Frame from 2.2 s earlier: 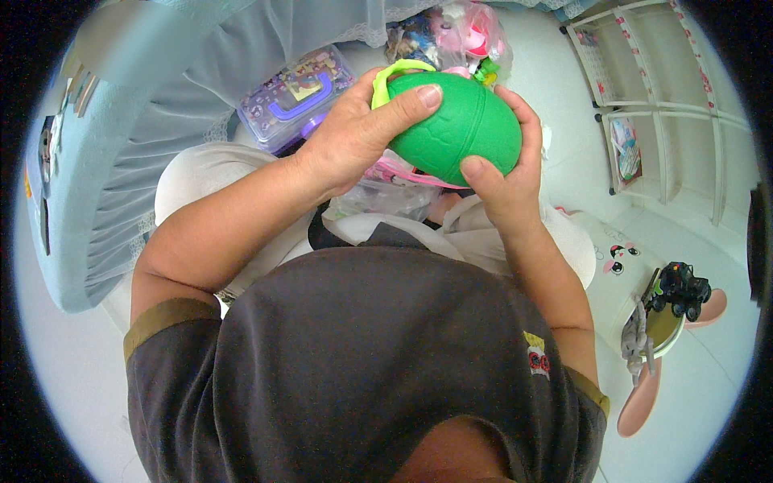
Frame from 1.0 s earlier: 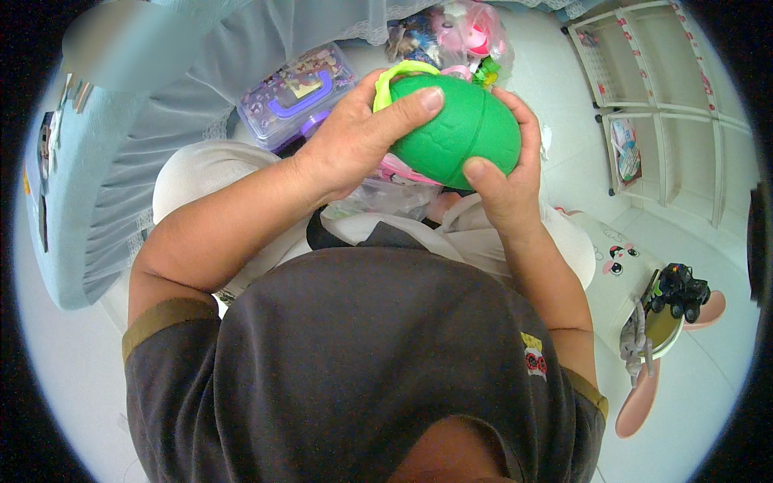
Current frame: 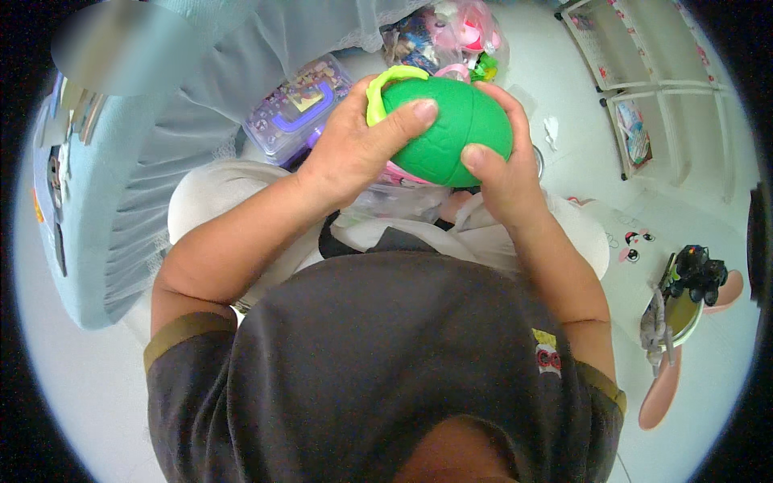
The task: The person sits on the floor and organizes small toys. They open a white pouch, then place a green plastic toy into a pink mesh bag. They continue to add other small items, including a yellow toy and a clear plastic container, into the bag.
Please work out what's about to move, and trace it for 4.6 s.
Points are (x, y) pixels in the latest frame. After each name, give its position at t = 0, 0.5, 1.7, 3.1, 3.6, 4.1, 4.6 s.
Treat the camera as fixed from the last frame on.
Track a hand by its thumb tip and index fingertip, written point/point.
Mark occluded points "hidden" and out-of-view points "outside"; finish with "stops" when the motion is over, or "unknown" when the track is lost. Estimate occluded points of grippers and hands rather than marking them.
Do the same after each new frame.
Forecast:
green plastic egg toy: (446, 132) (446, 125) (469, 96) (420, 162) (413, 156) stops
clear bag with pink trim: (406, 176) (406, 176) (406, 176) (432, 167) (429, 163) (423, 167) (423, 159)
left hand: (429, 102)/(420, 84) (433, 91)/(431, 80) (408, 62)/(420, 78) (399, 184)/(406, 159) (388, 145)/(390, 137) (379, 169)/(374, 177) (374, 166)/(368, 173)
right hand: (461, 150)/(482, 90) (464, 134)/(477, 92) (484, 115)/(493, 79) (469, 157)/(480, 153) (476, 153)/(482, 162) (471, 164)/(470, 168) (469, 156)/(473, 167)

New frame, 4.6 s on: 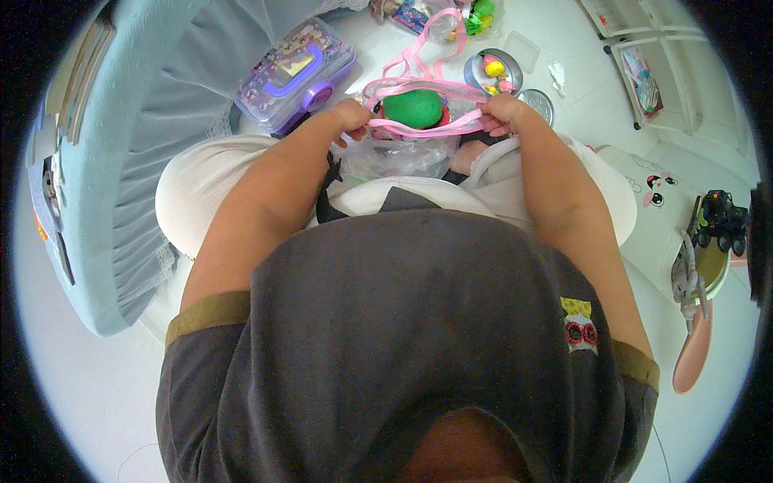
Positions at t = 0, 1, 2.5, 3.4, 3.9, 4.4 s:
clear bag with pink trim: (425, 109) (401, 112) (419, 98) (405, 81) (411, 93) (440, 90)
left hand: (375, 123)/(369, 130) (369, 118)/(367, 120) (365, 118)/(362, 125) (351, 109)/(341, 109) (364, 61)/(357, 57) (442, 32)/(458, 13)
right hand: (474, 105)/(480, 116) (459, 100)/(463, 108) (389, 136)/(384, 124) (374, 143)/(371, 125) (546, 172)/(545, 169) (521, 90)/(519, 88)

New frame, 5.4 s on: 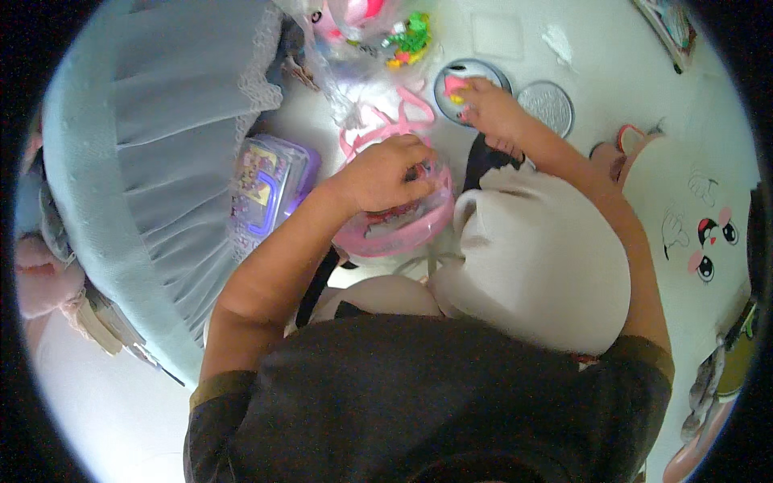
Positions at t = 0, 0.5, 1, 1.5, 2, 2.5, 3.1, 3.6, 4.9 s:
green plastic egg toy: (374, 189) (374, 189) (374, 189) (374, 189) (374, 189) (374, 189) (328, 328) (338, 440) (338, 440)
clear bag with pink trim: (396, 213) (396, 213) (396, 213) (396, 213) (378, 190) (371, 163) (278, 421) (329, 464) (316, 455)
clear plastic bag of colorful toys: (362, 36) (362, 36) (350, 5) (368, 58) (368, 77) stops
red toy sunglasses: (411, 197) (411, 197) (411, 197) (411, 197) (411, 197) (411, 197) (411, 197) hidden (388, 313)
left hand: (430, 186)/(430, 157) (356, 81)/(347, 45) (295, 86)/(268, 56) (368, 204)/(370, 156) (347, 159)/(345, 152) (312, 131)/(317, 135) (167, 352)/(186, 324) (271, 428)/(274, 413) (281, 426)/(279, 412)
right hand: (467, 113)/(456, 93) (460, 80)/(444, 68) outside (454, 39)/(445, 15) (432, 201)/(411, 188) (417, 174)/(406, 147) (351, 325)/(333, 301) (333, 271)/(326, 251) (403, 356)/(385, 339)

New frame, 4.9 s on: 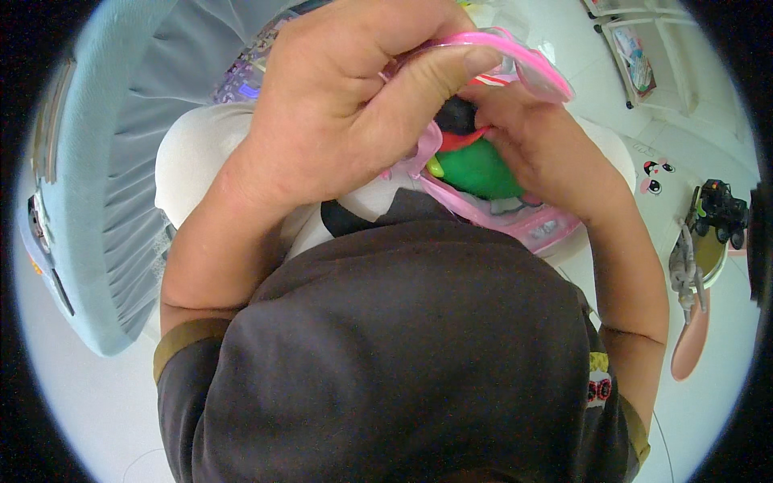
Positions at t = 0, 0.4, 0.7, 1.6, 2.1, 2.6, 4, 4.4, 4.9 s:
clear bag with pink trim: (489, 151) (498, 151) (512, 163) (490, 156) (490, 152) (483, 153) (441, 91) (433, 95) (433, 95)
red toy sunglasses: (459, 121) (455, 132) (452, 159) stops
small round purple badge: hidden hidden hidden hidden (457, 143) (463, 136) (531, 107) (523, 104) (505, 103)
left hand: (470, 60)/(459, 53) (445, 57)/(448, 50) (490, 75)/(490, 66) (424, 78)/(428, 68) (427, 97)/(439, 83) (413, 81)/(423, 70) (396, 114)/(399, 94) outside unknown
right hand: (496, 136)/(480, 116) (484, 143)/(475, 128) (420, 74)/(424, 73) (479, 144)/(469, 129) (478, 150)/(472, 132) (486, 148)/(484, 132) (544, 103)/(532, 88) (528, 97)/(517, 80) (508, 92)/(502, 80)

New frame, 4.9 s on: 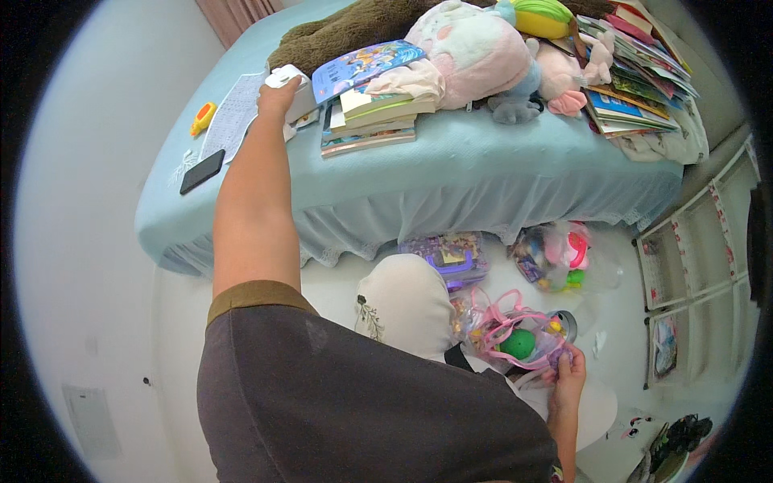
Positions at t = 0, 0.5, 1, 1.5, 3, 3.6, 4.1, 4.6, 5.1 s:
small round purple badge: (560, 359) (559, 358) (563, 356) (534, 330) (525, 328) (531, 367) hidden hidden hidden
white zippered pouch: (291, 92) (295, 91) (292, 45) (486, 344) (484, 347) (474, 341) (480, 347) (487, 363) (491, 361)
left hand: (299, 79)/(269, 87) (308, 84)/(268, 86) (291, 60)/(249, 52) (460, 371)/(480, 354) (462, 363)/(497, 327) (457, 362)/(494, 326) (457, 362)/(494, 331) (468, 372)/(511, 347) (471, 369)/(512, 346)
right hand: (565, 353)/(565, 345) (561, 355)/(563, 346) (559, 354)/(563, 342) (555, 335)/(529, 313) (533, 316)/(531, 311) (531, 376)/(533, 347) (518, 382)/(518, 374) (532, 351)/(512, 340) (540, 351)/(536, 345)

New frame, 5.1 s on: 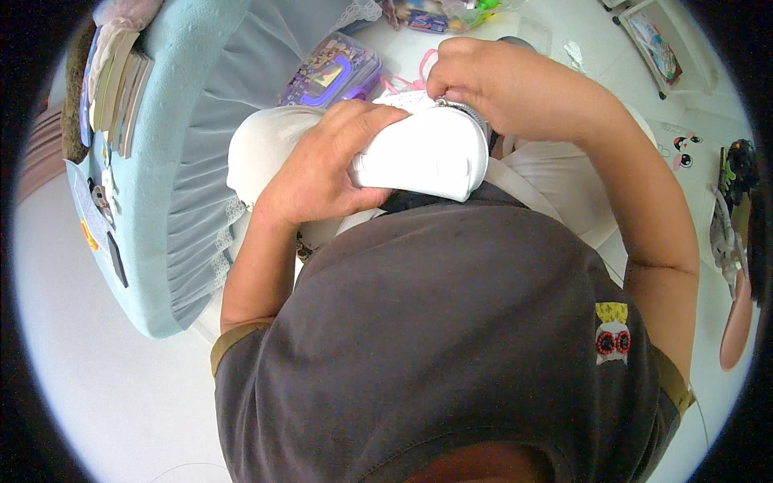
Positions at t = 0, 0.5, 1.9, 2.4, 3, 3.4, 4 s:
clear bag with pink trim: (413, 82) (413, 82) (413, 82) (461, 97) (446, 88) (420, 82) (416, 84)
red toy sunglasses: (462, 79) (462, 79) (462, 79) (462, 79) (462, 79) (393, 70) (391, 76)
white zippered pouch: (423, 150) (414, 136) (91, 180) (95, 171) (95, 171) hidden hidden
left hand: (384, 185)/(406, 118) (386, 175)/(391, 110) (70, 175)/(82, 188) (444, 94)/(439, 72) (405, 88)/(401, 83) (375, 67)/(374, 62) (378, 73)/(378, 68)
right hand: (460, 96)/(448, 91) (503, 161)/(499, 154) (483, 129)/(486, 121) (472, 92)/(473, 78) (456, 111)/(455, 83) (422, 93)/(410, 78) (400, 107)/(402, 99)

